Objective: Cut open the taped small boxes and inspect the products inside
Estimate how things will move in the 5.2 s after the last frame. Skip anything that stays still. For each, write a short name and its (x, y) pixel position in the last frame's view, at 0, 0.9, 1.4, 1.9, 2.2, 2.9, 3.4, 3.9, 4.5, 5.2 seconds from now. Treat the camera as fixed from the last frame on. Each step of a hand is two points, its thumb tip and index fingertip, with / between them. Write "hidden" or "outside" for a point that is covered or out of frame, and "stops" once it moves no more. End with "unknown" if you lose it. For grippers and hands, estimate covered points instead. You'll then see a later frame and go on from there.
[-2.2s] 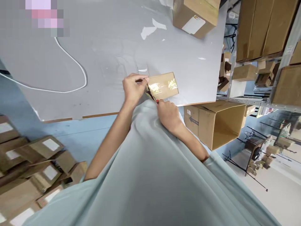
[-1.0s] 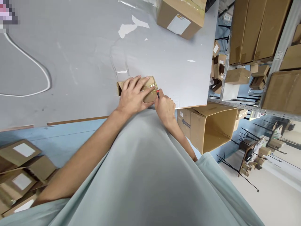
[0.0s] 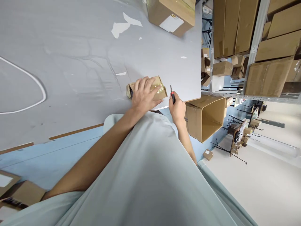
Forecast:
small taped cardboard box: (148, 90) (144, 91) (158, 86) (141, 91) (143, 97) (143, 93) (141, 95) (143, 94) stops
red and black utility knife: (173, 96) (170, 87) (176, 85) (175, 93) stops
left hand: (166, 100)/(163, 86) (134, 99)/(128, 93) (164, 100)/(156, 86) (143, 103)/(147, 102) (141, 112)/(145, 110) (145, 105)/(145, 103) (130, 104)/(126, 101) (137, 93)/(141, 90) (136, 91)/(139, 87) (135, 94)/(142, 86)
right hand: (171, 97)/(172, 93) (166, 87)/(164, 80) (174, 83)/(170, 78) (158, 89)/(153, 90) (158, 91)/(155, 82) (160, 78)/(161, 73) (154, 96)/(152, 93) (167, 98)/(162, 97) (155, 95)/(151, 90) (151, 98)/(150, 90)

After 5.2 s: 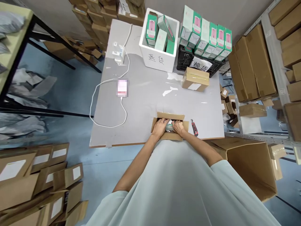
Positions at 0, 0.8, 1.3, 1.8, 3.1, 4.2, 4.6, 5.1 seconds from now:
small taped cardboard box: (170, 126) (173, 122) (170, 121) (175, 123) stops
green and pink product box: (169, 126) (173, 123) (171, 122) (178, 121) (182, 108) (204, 110) (201, 111) (200, 112)
left hand: (163, 125)/(170, 121) (166, 121)/(172, 116) (167, 126)/(169, 115) (170, 128)/(170, 117) (172, 117)/(171, 108) unknown
right hand: (174, 130)/(175, 123) (177, 128)/(177, 120) (175, 125)/(176, 119) (183, 126)/(187, 114) (199, 89)/(192, 84) (214, 94)/(205, 88) (208, 94)/(203, 91) (217, 99)/(209, 92)

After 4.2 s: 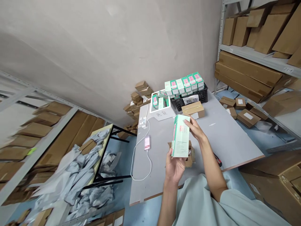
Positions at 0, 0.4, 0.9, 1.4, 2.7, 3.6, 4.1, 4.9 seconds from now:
green and pink product box: (181, 136) (182, 137) (182, 137) (180, 134) (178, 136) (178, 139) (174, 162) (176, 142)
right hand: (182, 120)/(181, 118) (179, 122)/(181, 120) (180, 124)/(180, 120) (182, 119)/(181, 120) (180, 125)/(184, 120) (175, 127)/(178, 123) (174, 177)/(167, 177) (180, 143)/(178, 143)

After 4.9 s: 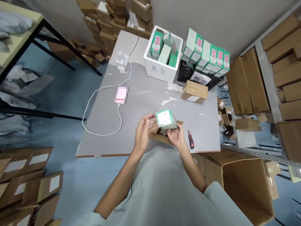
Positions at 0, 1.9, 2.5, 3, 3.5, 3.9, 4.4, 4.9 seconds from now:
small taped cardboard box: (164, 133) (163, 133) (163, 136) (117, 168) outside outside outside outside
green and pink product box: (166, 119) (165, 57) (165, 57) (165, 57) hidden hidden hidden hidden
left hand: (149, 120)/(154, 117) (151, 125)/(151, 128) (147, 139)/(147, 138) (73, 209)/(84, 189) outside outside outside unknown
right hand: (175, 124)/(173, 123) (181, 132)/(178, 133) (176, 135)/(174, 131) (128, 168)/(131, 156) outside outside outside outside

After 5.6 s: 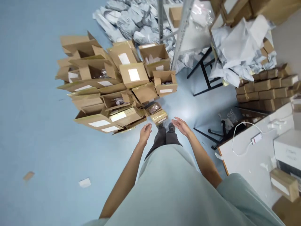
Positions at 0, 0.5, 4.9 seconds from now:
crumpled packing paper: (154, 109) (154, 109) (161, 118)
left hand: (152, 124)/(152, 124) (156, 133)/(154, 134) (161, 120)/(159, 115)
right hand: (176, 119)/(175, 118) (180, 130)/(180, 130) (161, 120)/(158, 114)

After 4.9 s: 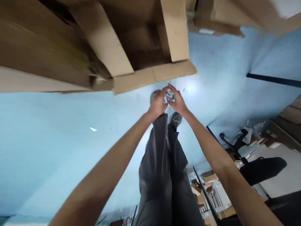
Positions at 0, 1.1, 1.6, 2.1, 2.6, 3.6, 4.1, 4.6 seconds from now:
crumpled packing paper: (169, 95) (162, 60) (162, 60) hidden hidden hidden hidden hidden
right hand: (169, 101)/(167, 82) (185, 147)/(188, 113) unknown

